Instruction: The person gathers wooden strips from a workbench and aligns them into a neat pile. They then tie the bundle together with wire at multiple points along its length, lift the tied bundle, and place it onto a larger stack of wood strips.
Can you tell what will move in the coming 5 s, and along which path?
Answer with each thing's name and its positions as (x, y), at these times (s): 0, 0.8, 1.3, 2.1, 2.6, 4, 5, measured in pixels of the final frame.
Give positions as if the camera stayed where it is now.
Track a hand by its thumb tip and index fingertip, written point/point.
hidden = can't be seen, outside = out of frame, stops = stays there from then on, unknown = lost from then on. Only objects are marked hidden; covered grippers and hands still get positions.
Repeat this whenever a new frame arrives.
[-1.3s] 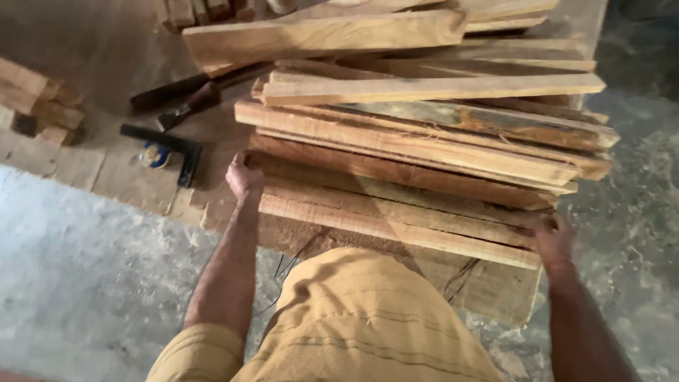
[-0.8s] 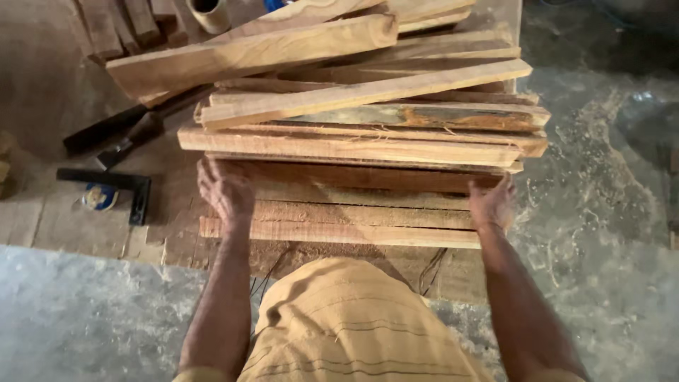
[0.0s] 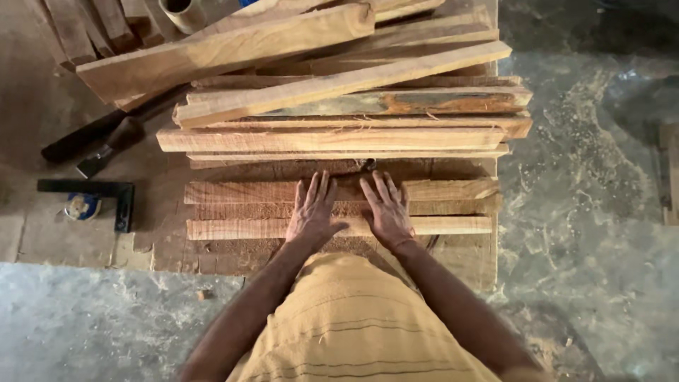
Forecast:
reddish-brown wooden strip: (342, 192) (346, 190) (348, 194) (349, 221) stops
pale pinkish wooden strip: (331, 140) (331, 140) (331, 140) (331, 140) (331, 140) (340, 163) (348, 202)
red-handled pincers: (359, 166) (359, 166) (359, 166) (359, 166) (359, 166) (99, 207) (114, 199)
left hand: (347, 228)/(331, 180) (343, 220)/(333, 175) (290, 200)/(302, 180) (358, 218)/(354, 186) (301, 234)/(301, 208) (174, 182)/(121, 158) (292, 240)/(287, 189)
right hand: (367, 210)/(366, 180) (376, 208)/(364, 176) (385, 201)/(371, 180) (369, 241)/(363, 207) (391, 235)/(392, 207) (379, 171)/(367, 149) (358, 181)/(357, 153)

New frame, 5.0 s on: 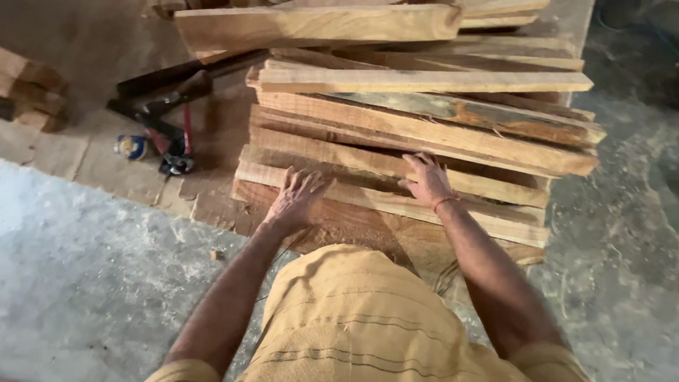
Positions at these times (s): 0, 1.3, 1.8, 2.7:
light tan wooden strip: (399, 167) (394, 183) stops
orange-tan wooden strip: (424, 132) (426, 128) (423, 146) (390, 222)
left hand: (325, 225)/(333, 176) (357, 231)/(369, 171) (348, 206)/(376, 176) (342, 222)/(352, 210)
right hand: (400, 183)/(405, 156) (416, 135)/(418, 126) (426, 147)/(429, 134) (399, 240)/(400, 212)

